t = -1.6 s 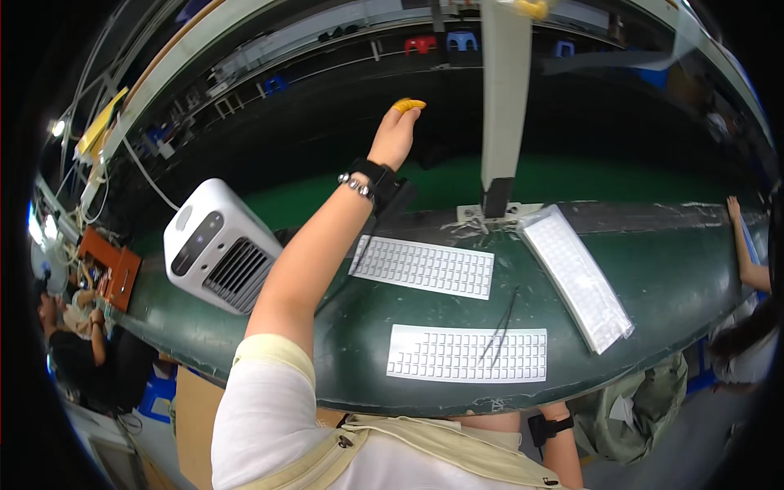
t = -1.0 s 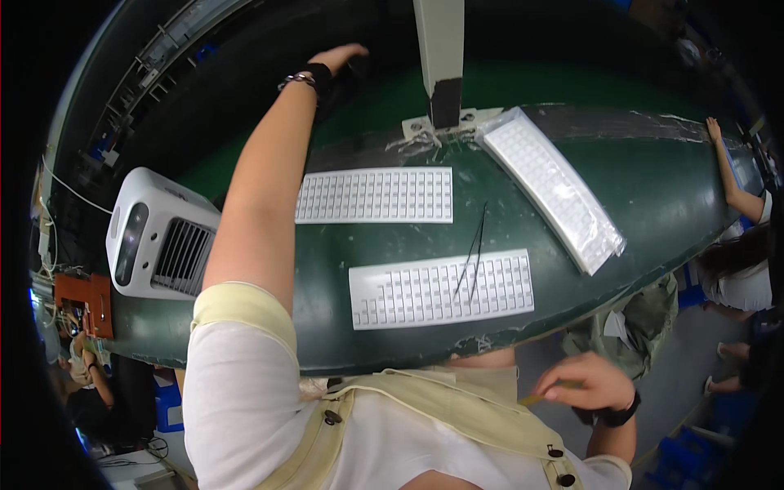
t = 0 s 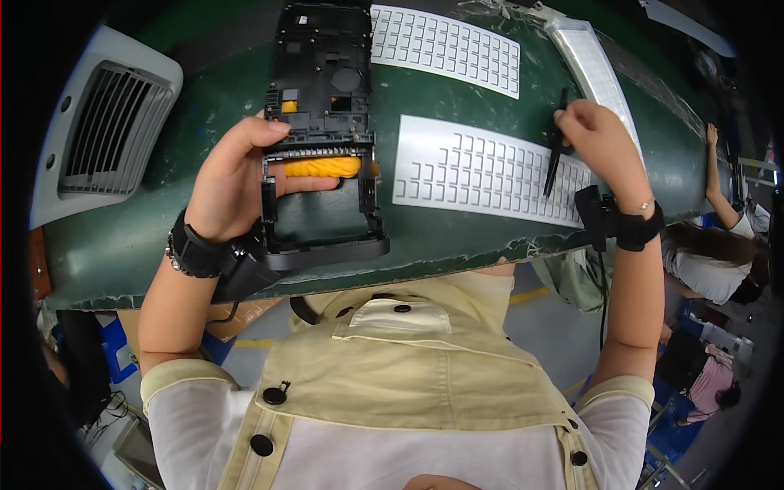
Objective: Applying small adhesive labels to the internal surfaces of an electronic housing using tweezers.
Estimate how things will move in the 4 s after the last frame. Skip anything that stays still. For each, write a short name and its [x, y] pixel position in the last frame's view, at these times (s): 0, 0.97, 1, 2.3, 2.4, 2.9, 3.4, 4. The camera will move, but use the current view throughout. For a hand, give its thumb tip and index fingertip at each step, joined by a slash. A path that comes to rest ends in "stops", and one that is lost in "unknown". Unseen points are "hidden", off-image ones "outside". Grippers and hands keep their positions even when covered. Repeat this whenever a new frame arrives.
black plastic housing: [322, 129] [298, 149] [298, 150] [310, 150] [325, 151] [348, 147] [320, 136] [339, 138]
black tweezers: [557, 141] [576, 178] [578, 177] [510, 194] [526, 178] [399, 81] [396, 103] [400, 97]
partly used white label sheet: [492, 174] [492, 174] [492, 174] [516, 188] [509, 180] [479, 177] stops
left hand: [271, 117]/[323, 113] [230, 115]/[282, 104] [230, 115]/[282, 106] [241, 113]/[293, 97] [259, 128]/[304, 98] [329, 220]/[343, 109] [301, 167]/[304, 76] [328, 215]/[314, 84]
right hand: [561, 115]/[573, 134] [592, 179]/[586, 164] [595, 180]/[590, 164] [542, 176]/[549, 165] [563, 160]/[566, 145] [459, 72]/[475, 53] [449, 92]/[477, 73] [449, 83]/[457, 65]

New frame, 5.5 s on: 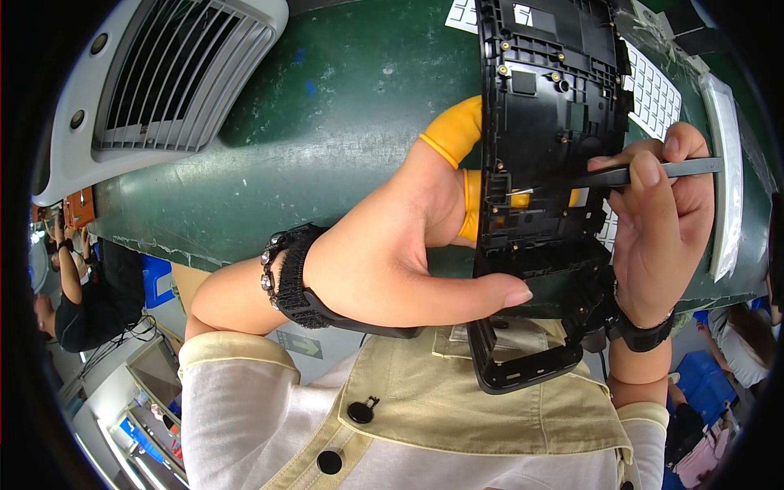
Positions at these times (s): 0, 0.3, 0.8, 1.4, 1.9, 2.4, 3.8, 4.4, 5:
black plastic housing: [546, 178] [547, 176] [531, 174] [513, 172] outside hidden hidden hidden hidden
black tweezers: [616, 175] [616, 173] [600, 173] [695, 127] [730, 244] [751, 247] [695, 82] [694, 76] [688, 70]
left hand: [506, 306]/[522, 88] [506, 304]/[521, 86] [495, 204]/[507, 97] [484, 142]/[504, 104] outside unknown
right hand: [645, 150]/[656, 135] [644, 147]/[656, 132] [628, 158]/[644, 140] [718, 146]/[703, 121] [738, 253]/[735, 239] [757, 247]/[753, 235] [701, 73]/[683, 68] [696, 67]/[680, 62] [691, 62]/[678, 61]

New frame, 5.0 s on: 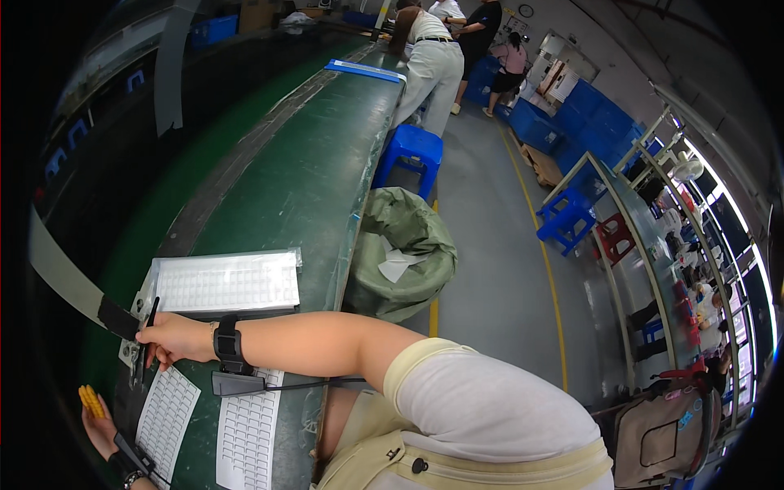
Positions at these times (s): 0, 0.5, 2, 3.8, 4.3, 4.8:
black tweezers: [148, 333] [148, 335] [146, 339] [173, 388] [175, 405] [172, 398]
right hand: [141, 332]/[146, 345] [141, 334]/[147, 350] [140, 335]/[145, 348] [167, 388]/[155, 374] [181, 410]/[169, 405] [159, 386]/[150, 379]

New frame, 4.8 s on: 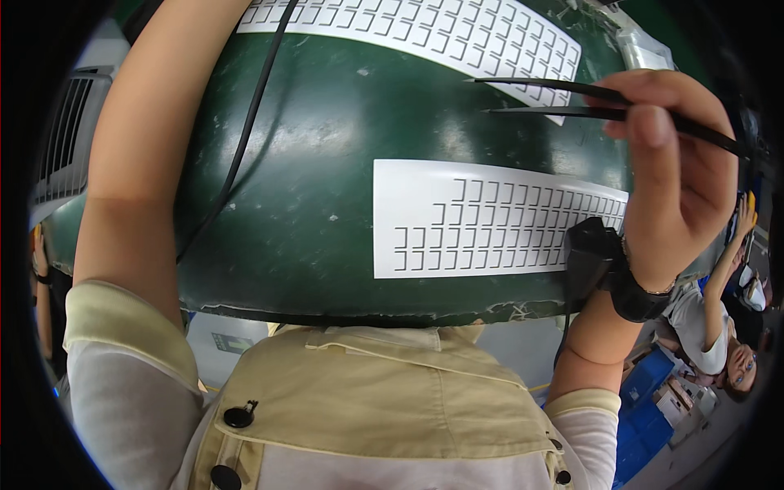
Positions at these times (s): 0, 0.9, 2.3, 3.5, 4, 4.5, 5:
black tweezers: [612, 105] [690, 159] [702, 173] [559, 146] [581, 124] [576, 104] [655, 101]
right hand: [668, 113]/[653, 75] [716, 166]/[696, 132] [659, 149]/[665, 132] [532, 174]/[553, 144] [558, 139]/[565, 124] [565, 147]/[577, 81] [634, 119]/[647, 95]

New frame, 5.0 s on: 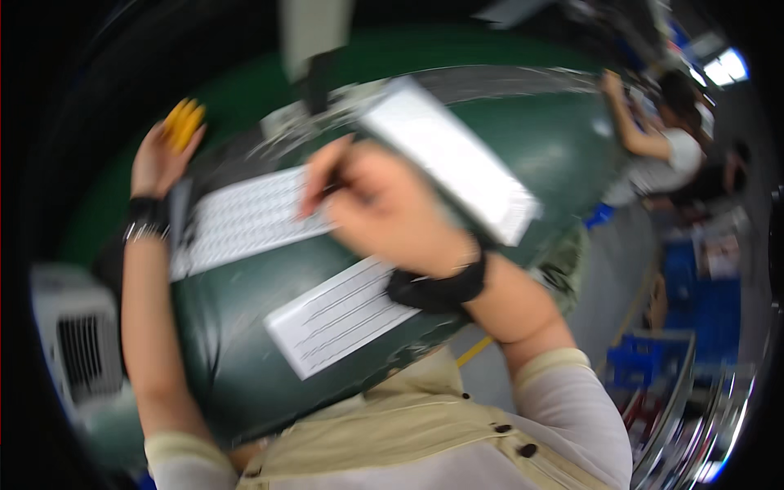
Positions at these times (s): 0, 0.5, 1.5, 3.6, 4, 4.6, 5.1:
black tweezers: [333, 181] [311, 224] [317, 220] [310, 214] [323, 194] [327, 196] [317, 213]
right hand: [337, 202]/[316, 194] [312, 224]/[300, 209] [317, 203]/[302, 188] [311, 210]/[296, 166] [328, 180]/[305, 154] [335, 185]/[310, 159] [325, 203]/[297, 175]

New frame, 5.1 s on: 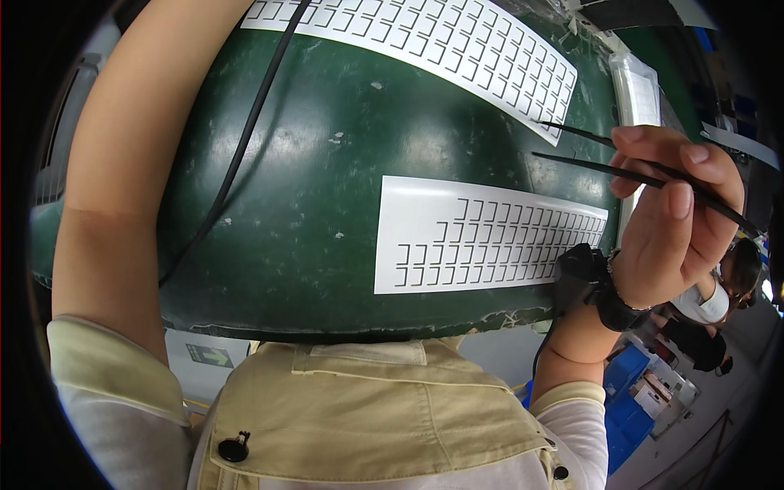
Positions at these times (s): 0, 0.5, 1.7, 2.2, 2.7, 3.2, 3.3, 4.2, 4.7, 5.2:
black tweezers: [649, 171] [643, 175] [606, 160] [615, 147] [613, 136] [614, 143] [613, 142] [602, 167] [594, 177] [595, 173]
right hand: [675, 184]/[678, 125] [664, 193]/[661, 125] [609, 157]/[628, 96] [686, 161]/[691, 98] [690, 158]/[717, 111] [682, 147]/[714, 124] [675, 142]/[711, 121] [643, 183]/[714, 183] [660, 232]/[705, 234] [673, 225]/[705, 219]

